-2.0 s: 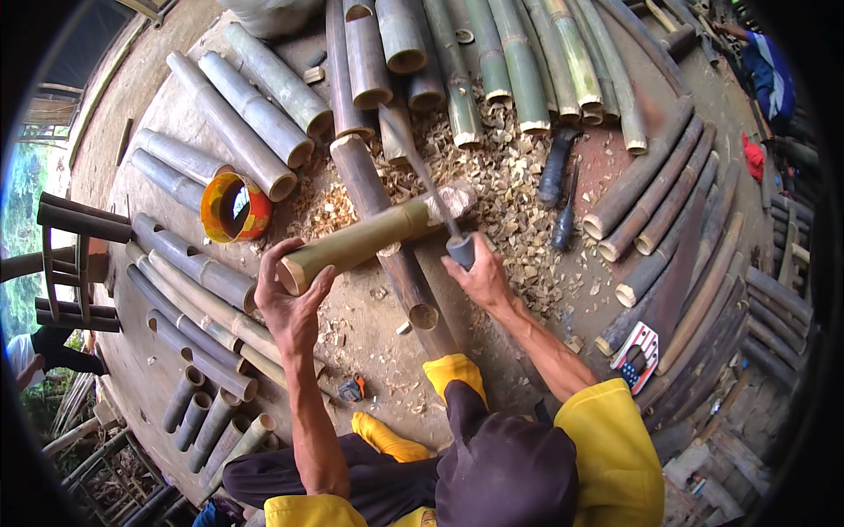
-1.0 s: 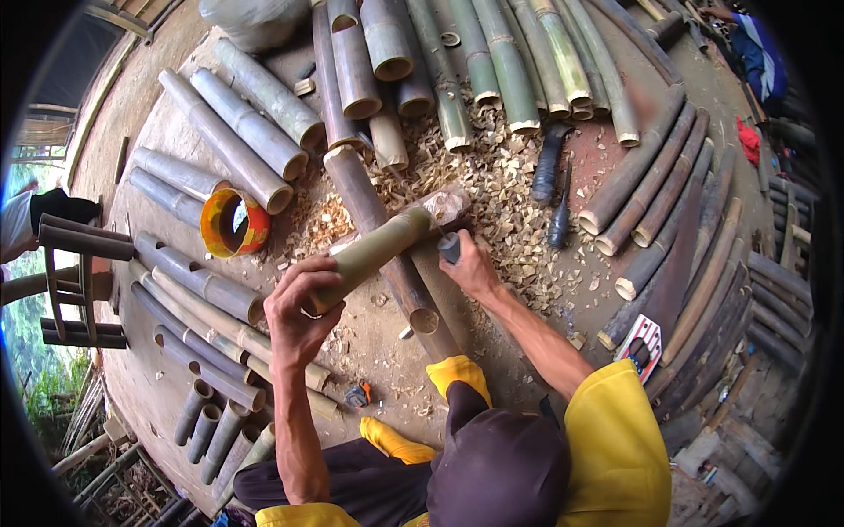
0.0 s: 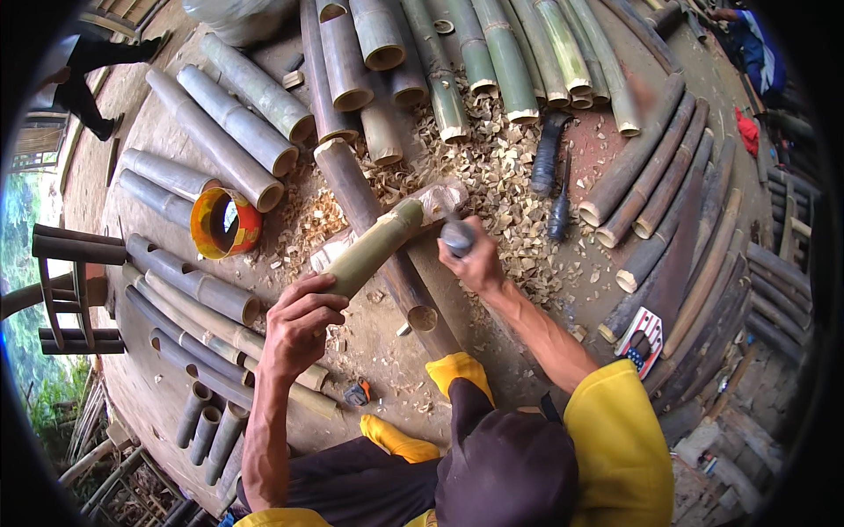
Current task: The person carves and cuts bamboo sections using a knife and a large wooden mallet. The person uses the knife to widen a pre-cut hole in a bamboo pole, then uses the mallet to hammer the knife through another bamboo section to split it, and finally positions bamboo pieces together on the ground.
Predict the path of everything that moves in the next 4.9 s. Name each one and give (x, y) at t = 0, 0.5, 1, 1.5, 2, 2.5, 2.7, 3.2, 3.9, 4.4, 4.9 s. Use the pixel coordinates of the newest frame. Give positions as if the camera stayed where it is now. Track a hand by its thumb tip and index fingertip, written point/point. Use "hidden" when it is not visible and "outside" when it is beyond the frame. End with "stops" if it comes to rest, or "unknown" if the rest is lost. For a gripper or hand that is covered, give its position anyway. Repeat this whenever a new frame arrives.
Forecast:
long machete knife: (448, 211) (429, 203) (639, 161) (641, 183) stops
short green bamboo section: (372, 250) (373, 254) (319, 312) (346, 318) (356, 337) (391, 354) (419, 378) (375, 482) (411, 415) (411, 416) (411, 408)
thick wooden mallet: hidden (512, 329) (512, 329) (512, 329) (512, 329) (512, 329) (512, 329) (512, 329) (596, 320) (681, 306) (558, 286)
left hand: (319, 319)/(333, 319) (329, 330)/(337, 324) (327, 361)/(337, 350) (371, 347)/(375, 340) (371, 330)/(331, 292) (419, 366)/(370, 328) (438, 370)/(395, 337) (395, 358)/(366, 327) (496, 322)/(464, 298) (508, 312)/(487, 296) (498, 316)/(481, 298)
right hand: (439, 253)/(452, 237) (455, 262)/(465, 244) (625, 195)/(643, 196) (374, 320)/(374, 314) (416, 333)/(406, 296) (425, 324)/(411, 298) (425, 312)/(414, 291) (353, 424)/(321, 391) (572, 339)/(587, 291) (578, 373)/(649, 303) (552, 389)/(615, 329)

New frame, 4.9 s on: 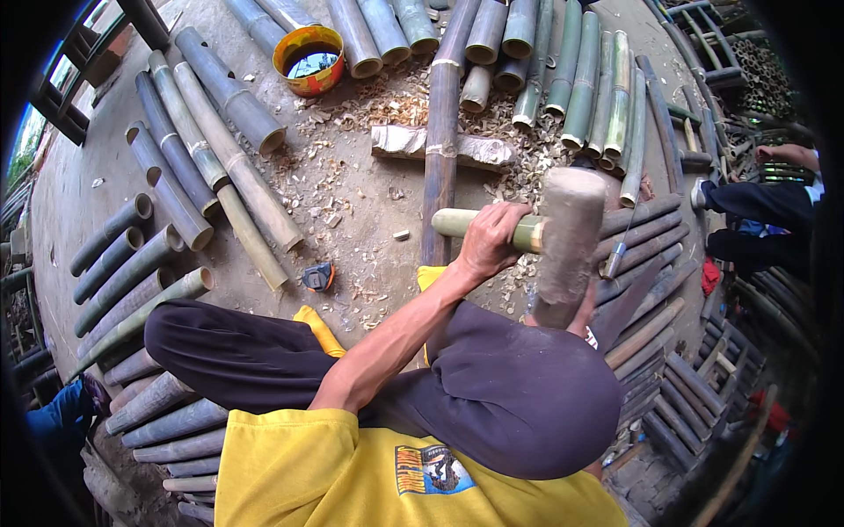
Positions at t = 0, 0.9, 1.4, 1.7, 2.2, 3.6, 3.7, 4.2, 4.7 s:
short green bamboo section: (492, 228) (489, 235) (492, 240) (492, 230) (478, 228) (317, 194) stops
dark bamboo pole with a hole: (440, 155) (440, 155) (440, 155) (440, 155) (440, 155) (441, 142) (460, 147) (692, 58) (665, 105)
long pale bamboo pole: (237, 158) (237, 158) (237, 158) (237, 158) (237, 158) (195, 119) (197, 117) (152, 47) (361, 89)
thick wooden mallet: (567, 248) hidden hidden hidden hidden (489, 268) stops
left hand: (524, 240)/(532, 209) (485, 252)/(465, 237) (486, 243)/(475, 223) (491, 252)/(480, 227) (490, 250)/(485, 223) (268, 174)/(252, 155) (270, 180)/(248, 160) (250, 126)/(213, 110) (349, 171)/(339, 146)
right hand: (542, 320)/(606, 286) (489, 220)/(469, 223) (491, 211)/(474, 215) (496, 217)/(486, 215) (507, 210)/(484, 218) (420, 212)/(443, 197) (429, 198)/(453, 180) (617, 82)/(663, 82) (615, 118)/(632, 113)

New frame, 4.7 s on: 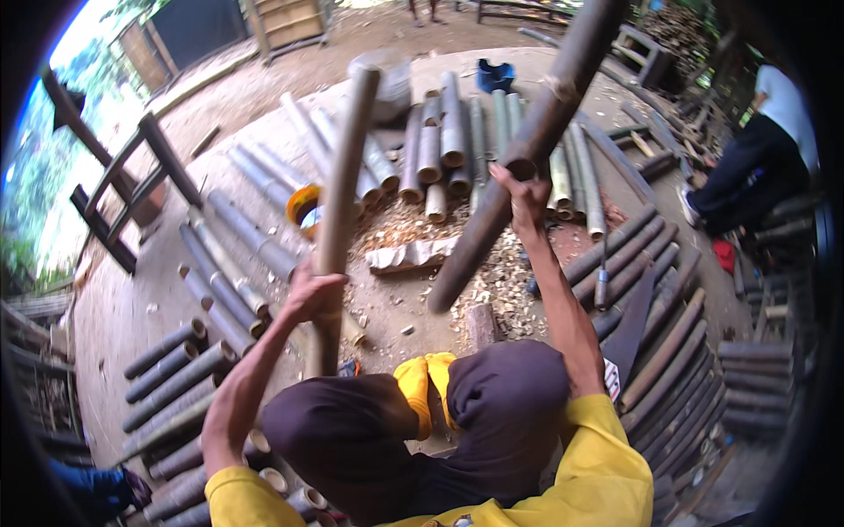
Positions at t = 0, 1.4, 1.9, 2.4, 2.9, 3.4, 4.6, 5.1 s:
dark bamboo pole with a hole: (534, 138) (432, 293) (420, 304) (419, 304) (421, 322) (421, 332) (419, 340) (419, 339)
long pale bamboo pole: (336, 224) (401, 295) (392, 296) (393, 292) (387, 320) (389, 335) stops
small black-handled carving knife: (533, 240) (533, 240) (533, 240) (533, 240) (546, 264) (610, 145) (480, 209) (502, 276)
left hand: (341, 279)/(333, 265) (379, 377)/(366, 357) (376, 379)/(360, 358) (403, 392)/(362, 350) (407, 381)/(372, 341) (420, 356)/(382, 324) (421, 352)/(381, 322) (399, 355)/(379, 331)
right hand: (489, 173)/(506, 162) (398, 338)/(418, 328) (388, 343)/(416, 336) (495, 247)/(506, 242) (542, 229)/(556, 220) (600, 125)/(595, 136) (475, 187)/(473, 196) (481, 255)/(479, 238)

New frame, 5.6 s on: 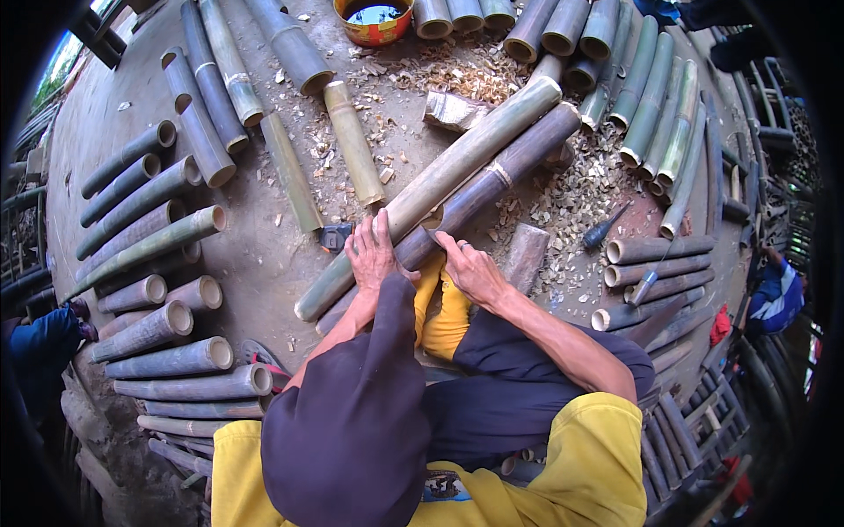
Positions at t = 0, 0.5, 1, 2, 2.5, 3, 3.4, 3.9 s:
dark bamboo pole with a hole: (468, 200) (463, 205) (466, 203) (476, 179) (452, 162) (248, 115) (277, 96) (277, 96)
long pale bamboo pole: (433, 188) (428, 191) (430, 187) (443, 163) (426, 168) (426, 168) (455, 159) (500, 74)
small black-handled carving knife: (446, 248) (438, 236) (457, 200) (626, 189) (607, 190) (613, 222) stops
left hand: (412, 275)/(381, 210) (413, 278)/(380, 213) (418, 274)/(384, 210) (392, 272)/(368, 240) (362, 302)/(338, 268) (267, 142)/(230, 134) (393, 241)/(382, 206) (494, 124)/(482, 84)
right hand: (451, 261)/(443, 232) (449, 258)/(441, 232) (462, 218)/(458, 187) (603, 175)/(625, 144) (589, 194)/(618, 185) (562, 273)/(579, 259) (527, 269)/(533, 253) (446, 165)/(480, 138)

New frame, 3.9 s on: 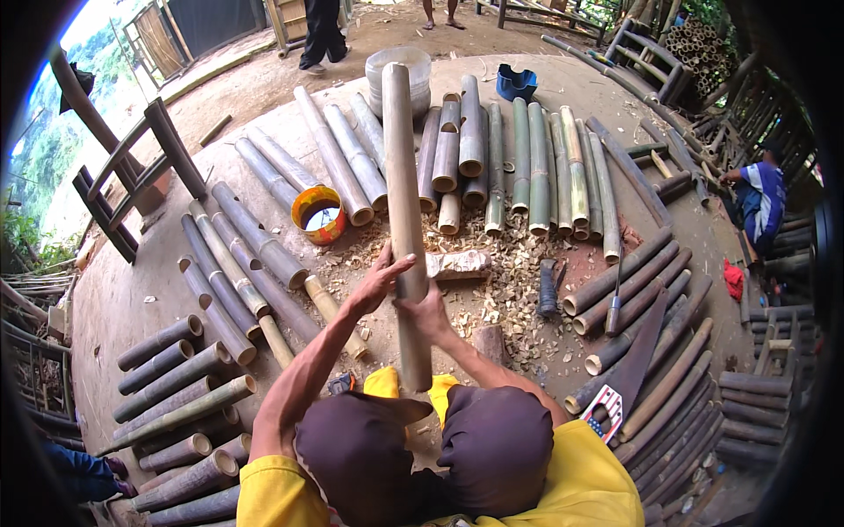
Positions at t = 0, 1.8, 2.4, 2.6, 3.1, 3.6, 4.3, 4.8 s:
long machete knife: (617, 290) (617, 290) (621, 288) (500, 315) (358, 291) (331, 287) (397, 311) (396, 314)
long pale bamboo pole: (406, 231) (436, 292) stops
thick wooden mallet: (488, 347) (488, 347) (488, 347) (488, 347) (507, 386) (512, 364) (482, 330) (482, 315)
left hand: (409, 265)/(399, 242) (405, 349)/(398, 335) (402, 341)/(392, 336) (494, 325)/(478, 294) (383, 336)/(375, 333) (348, 330)/(341, 332) (371, 320)/(356, 324) (370, 323)/(351, 325)
right hand: (394, 305)/(415, 279) (542, 403)/(556, 386) (606, 308)/(613, 315) (529, 347)/(539, 315) (500, 413)/(525, 385) (503, 382)/(524, 356) (479, 350)/(498, 304) (483, 335)/(495, 283)

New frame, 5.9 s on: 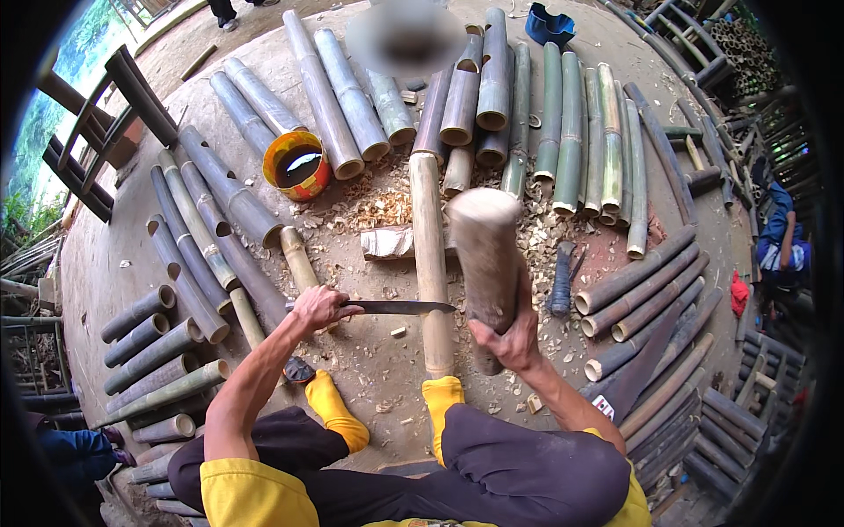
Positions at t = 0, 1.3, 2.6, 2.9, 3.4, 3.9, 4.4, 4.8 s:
long machete knife: (382, 307) (381, 350) (380, 340) (381, 339) (382, 334) (374, 343) (417, 378) (383, 299)
thick wooden mallet: (487, 274) (481, 357) (424, 459) (418, 458) (452, 353) (452, 337) (515, 385) (513, 341)
left hand: (361, 311)/(342, 308) (333, 356)/(331, 343) (324, 337)/(328, 328) (325, 333)/(326, 325) (331, 331)/(333, 323) (341, 346)/(339, 335) (357, 414)/(355, 392) (342, 321)/(338, 301)
right hand: (473, 326)/(517, 254) (476, 393)/(501, 357) (451, 424)/(429, 416) (464, 401)/(443, 375) (477, 380)/(459, 354) (472, 384)/(485, 335) (504, 416)/(531, 377) (495, 378)/(535, 331)

